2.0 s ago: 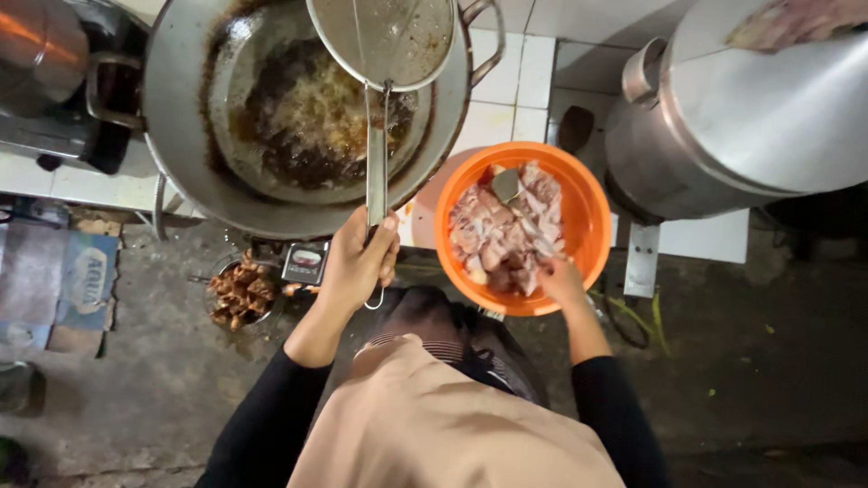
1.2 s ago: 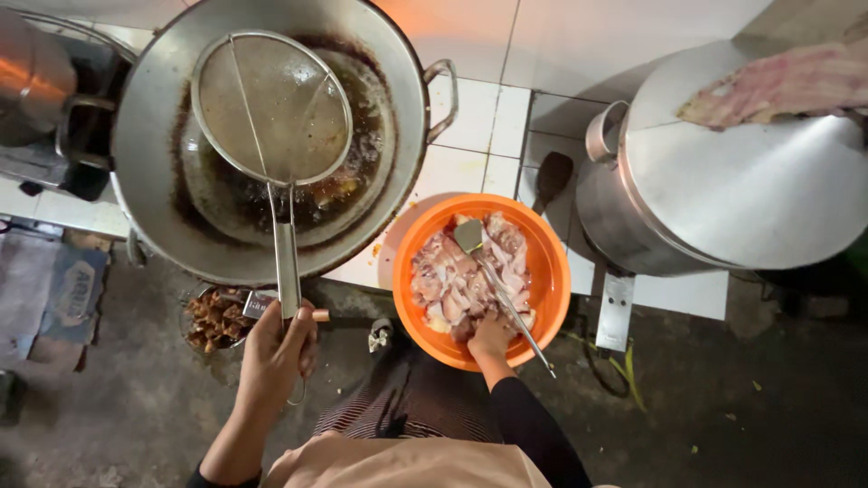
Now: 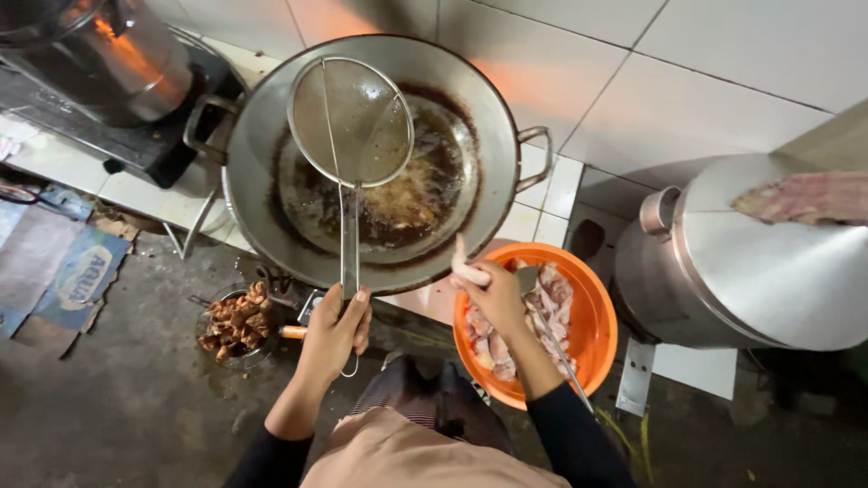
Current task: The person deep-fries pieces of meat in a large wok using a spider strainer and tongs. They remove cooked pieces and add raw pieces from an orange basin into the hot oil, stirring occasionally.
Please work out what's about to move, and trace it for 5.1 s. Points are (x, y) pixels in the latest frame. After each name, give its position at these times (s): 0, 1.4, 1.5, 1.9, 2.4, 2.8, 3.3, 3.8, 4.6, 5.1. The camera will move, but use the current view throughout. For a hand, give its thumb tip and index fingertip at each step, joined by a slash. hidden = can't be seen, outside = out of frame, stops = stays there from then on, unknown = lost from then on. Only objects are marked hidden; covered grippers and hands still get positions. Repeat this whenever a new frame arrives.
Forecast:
wire mesh spider strainer: (351, 129) (402, 154) (393, 157) (362, 165) (344, 142) (331, 158) (358, 156) (367, 155) (310, 158) (295, 156)
chicken piece: hidden hidden hidden (543, 278) (547, 272) (472, 240) hidden hidden hidden hidden
chicken piece: hidden hidden hidden hidden hidden hidden hidden hidden (548, 291) (575, 290)
left hand: (365, 291)/(367, 301) (400, 313)/(405, 316) (397, 318)/(400, 319) (387, 325)/(390, 327) (368, 305)/(373, 313) (352, 313)/(356, 321) (360, 317)/(358, 329) (382, 321)/(385, 325) (362, 318)/(365, 329) (350, 314)/(358, 321)
right hand: (459, 281)/(468, 269) (550, 291)/(558, 282) (544, 283)/(556, 274) (545, 275)/(554, 272) (552, 281)/(559, 276) (477, 241)/(486, 231) (559, 251)/(564, 245) (552, 293)/(563, 285) (552, 278)/(562, 275) (569, 284)/(571, 278)

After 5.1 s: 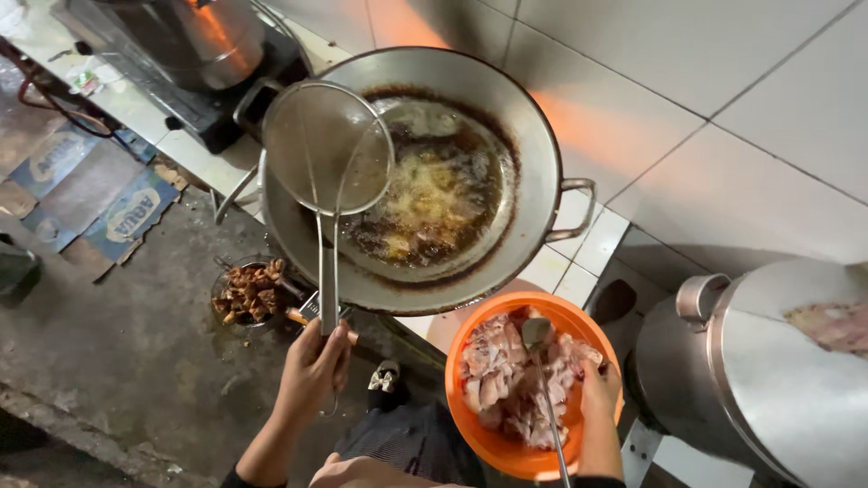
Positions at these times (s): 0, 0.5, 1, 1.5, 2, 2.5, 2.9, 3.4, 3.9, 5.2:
wire mesh spider strainer: (328, 155) (280, 174) (239, 181) (311, 166) (409, 177) (363, 183) (336, 194) (322, 199) (309, 214) (186, 165)
chicken piece: (589, 358) (447, 275) (379, 256) hidden hidden hidden hidden hidden hidden hidden
chicken piece: hidden hidden hidden hidden hidden hidden hidden (483, 388) (493, 393) (335, 242)
left hand: (342, 329)/(348, 337) (307, 340)/(311, 354) (277, 342)/(283, 347) (310, 336)/(319, 338) (374, 341)/(376, 347) (352, 361)/(356, 370) (342, 368)/(346, 375) (336, 378)/(343, 381) (334, 388)/(336, 404) (236, 332)/(241, 344)
right hand: (583, 350)/(587, 344) (458, 278)/(461, 266) (377, 254)/(389, 246) (456, 334)/(455, 330) (504, 398)/(504, 392) (478, 370)/(487, 364) (481, 381)/(489, 372) (478, 387)/(489, 374) (482, 390)/(505, 372) (335, 239)/(340, 229)

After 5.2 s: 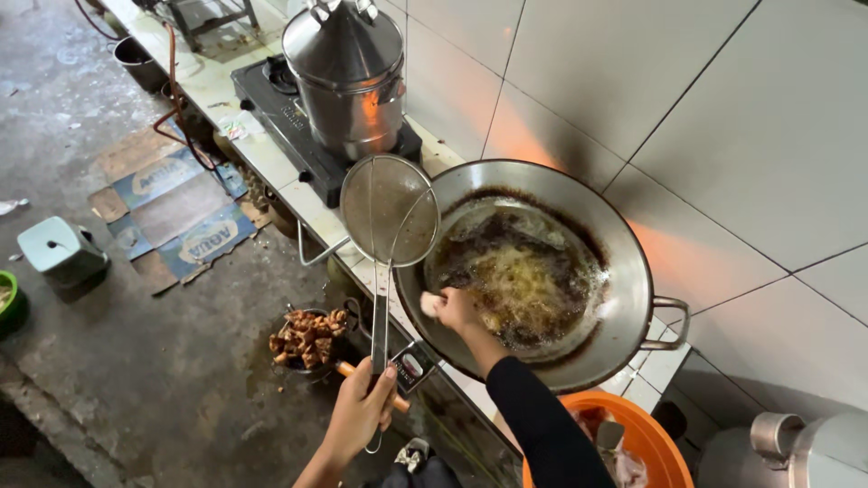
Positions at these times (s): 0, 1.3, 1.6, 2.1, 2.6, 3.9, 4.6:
wire mesh spider strainer: (389, 217) (487, 258) (467, 259) (461, 258) (447, 215) (507, 233) (483, 246)
chicken piece: hidden hidden (536, 436) (564, 437) (498, 339) hidden hidden
left hand: (392, 368)/(391, 381) (449, 408)/(448, 415) (437, 413)/(437, 420) (442, 410)/(440, 423) (420, 358)/(418, 369) (455, 357)/(449, 369) (441, 385)/(440, 391)
right hand: (434, 301)/(437, 292) (537, 443)/(542, 432) (532, 443)/(543, 428) (557, 434)/(561, 433) (496, 347)/(505, 335) (549, 473)/(554, 467) (522, 432)/(524, 437)

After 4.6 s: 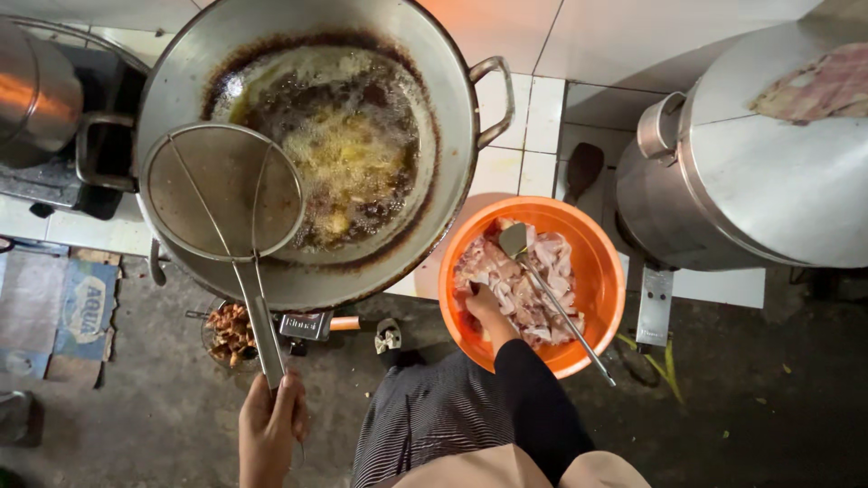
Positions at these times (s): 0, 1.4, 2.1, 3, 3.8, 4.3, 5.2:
wire mesh spider strainer: (224, 198) (190, 188) (169, 201) (267, 179) (249, 208) (226, 217) (140, 230)
chicken piece: hidden (514, 235) (421, 131) (386, 110) stops
chicken piece: hidden hidden hidden hidden hidden (515, 279) (461, 254)
left hand: (288, 379)/(296, 381) (274, 363)/(282, 369) (257, 360)/(266, 360) (310, 370)/(316, 373) (302, 398)/(310, 398) (294, 395)/(302, 408) (248, 379)/(256, 387)
right hand: (460, 292)/(466, 292) (511, 234)/(512, 218) (419, 118)/(424, 111) (509, 308)/(524, 288) (512, 278)/(532, 281) (503, 280)/(532, 281) (468, 273)/(466, 260)

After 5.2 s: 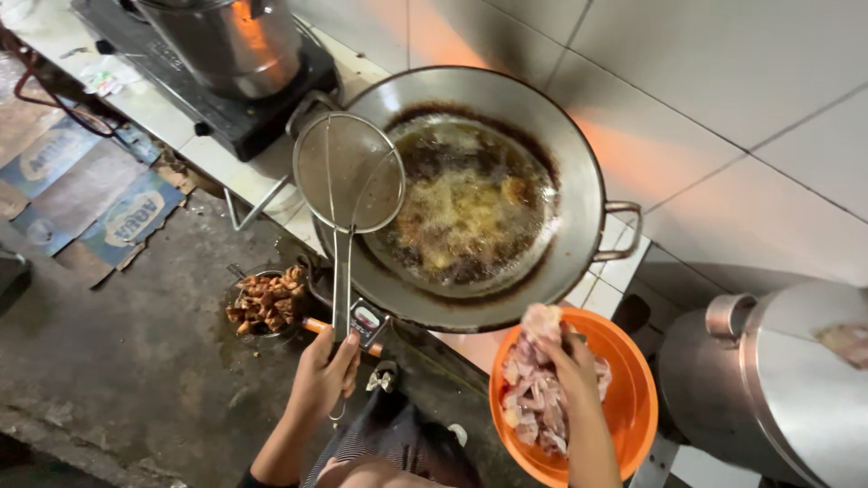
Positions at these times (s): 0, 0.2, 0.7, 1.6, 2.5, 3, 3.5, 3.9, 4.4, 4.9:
wire mesh spider strainer: (349, 179) (323, 172) (292, 162) (434, 181) (426, 213) (429, 208) (397, 192) (364, 171) (372, 161) (409, 152)
chicken piece: (541, 324) (453, 284) (373, 213) hidden hidden hidden hidden hidden hidden hidden
chicken piece: hidden hidden hidden hidden hidden (546, 403) (604, 360) (557, 227) (523, 165) hidden
left hand: (355, 337)/(354, 348) (337, 331)/(340, 341) (310, 321)/(313, 327) (391, 334)/(391, 343) (402, 392)/(400, 400) (410, 381)/(405, 397) (393, 356)/(395, 368) (366, 335)/(374, 336) (365, 316)/(370, 317) (386, 310)/(386, 316)
right hand: (542, 342)/(541, 331) (458, 289)/(460, 281) (363, 216)/(372, 210) (570, 412)/(568, 408) (523, 398)/(554, 390) (538, 406)/(551, 395) (598, 364)/(616, 355) (559, 231)/(573, 236) (546, 169)/(563, 159) (627, 334)/(624, 329)

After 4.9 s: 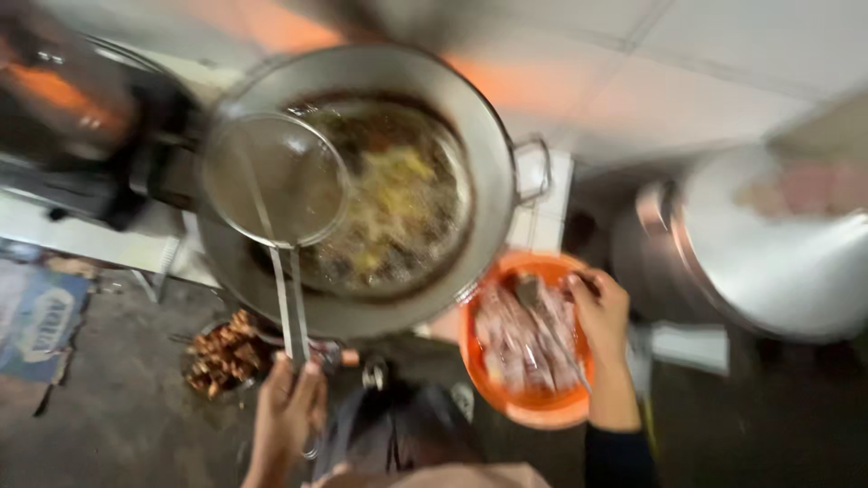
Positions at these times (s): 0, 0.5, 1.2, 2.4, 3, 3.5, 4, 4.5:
wire mesh spider strainer: (274, 186) (361, 205) (350, 226) (268, 251) (252, 264) (264, 266) (331, 238) (332, 240)
long-handled metal spatula: (556, 338) (556, 338) (556, 338) (556, 338) (556, 338) (556, 338) (556, 338) (570, 349)
chicken piece: hidden hidden hidden (569, 342) (463, 264) (441, 234) stops
left hand: (315, 364)/(318, 369) (373, 397)/(376, 399) (370, 424)/(375, 424) (339, 425)/(347, 428) (329, 429)/(335, 442) (338, 429)/(343, 439) (374, 416)/(379, 414) (383, 425)/(388, 431)
right hand: (572, 283)/(568, 278) (526, 359)/(531, 351) (534, 369)/(540, 356) (565, 341)/(565, 325) (461, 263)/(474, 239) (477, 243)/(478, 225) (596, 309)/(606, 303) (583, 388)/(585, 376)

